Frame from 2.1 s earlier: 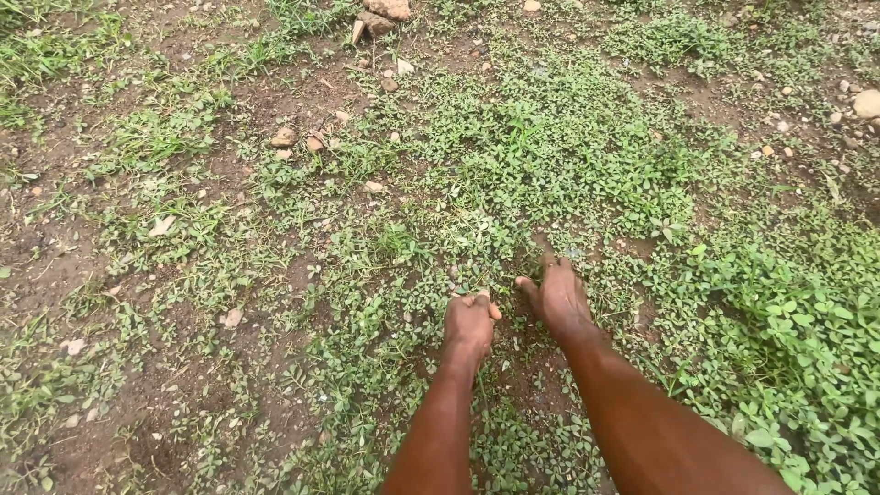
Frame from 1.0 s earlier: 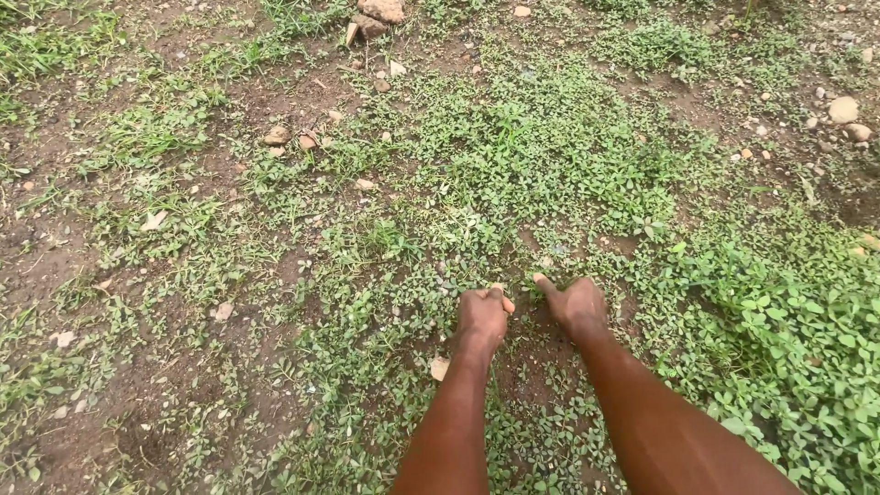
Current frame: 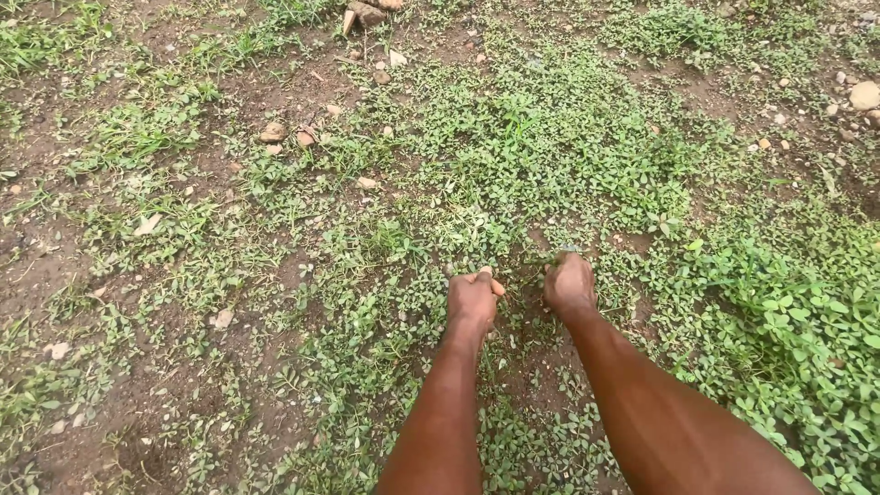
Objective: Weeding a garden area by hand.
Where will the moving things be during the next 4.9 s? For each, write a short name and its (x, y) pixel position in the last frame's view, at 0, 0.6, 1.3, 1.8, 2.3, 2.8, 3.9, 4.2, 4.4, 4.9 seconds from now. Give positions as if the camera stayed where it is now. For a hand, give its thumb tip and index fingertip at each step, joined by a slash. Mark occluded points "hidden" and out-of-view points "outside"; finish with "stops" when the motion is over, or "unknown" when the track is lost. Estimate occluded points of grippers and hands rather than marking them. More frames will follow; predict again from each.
bunch of green weeds: hidden hidden hidden hidden (512, 246) (449, 264) (445, 306) (444, 304) stops
left hand: (485, 273)/(501, 293) (469, 263)/(486, 282) (458, 265)/(476, 281) (453, 255)/(469, 276) (463, 262)/(480, 278) (417, 250)/(458, 251) (429, 266)/(447, 284) (428, 265)/(445, 284) (438, 266)/(452, 284) (435, 274)/(449, 287)
right hand: (559, 272)/(555, 268) (488, 249)/(517, 247) (483, 247)/(511, 223) (471, 236)/(475, 237) (505, 249)/(512, 240) (444, 261)/(447, 268) (481, 296)/(499, 271) (481, 261)/(499, 251) (481, 259)/(490, 256) (496, 247)/(504, 255)

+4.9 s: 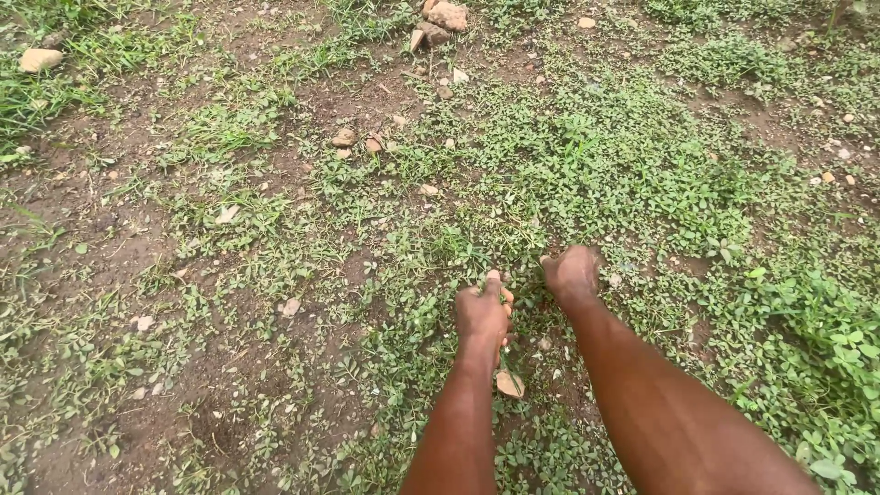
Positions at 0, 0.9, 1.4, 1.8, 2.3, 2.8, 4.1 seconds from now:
bunch of green weeds: (503, 305) (515, 304) (518, 311) (510, 300) (506, 298) (516, 294) (467, 304)
left hand: (493, 281)/(505, 295) (503, 283)/(490, 288) (507, 288)/(490, 294) (499, 274)/(515, 296) (496, 278)/(496, 285) (506, 277)/(519, 292) (457, 278)/(469, 301)
right hand: (547, 261)/(554, 270) (579, 266)/(580, 261) (550, 269)/(557, 271) (531, 267)/(544, 276) (541, 267)/(550, 271) (537, 270)/(542, 274) (450, 263)/(464, 252)

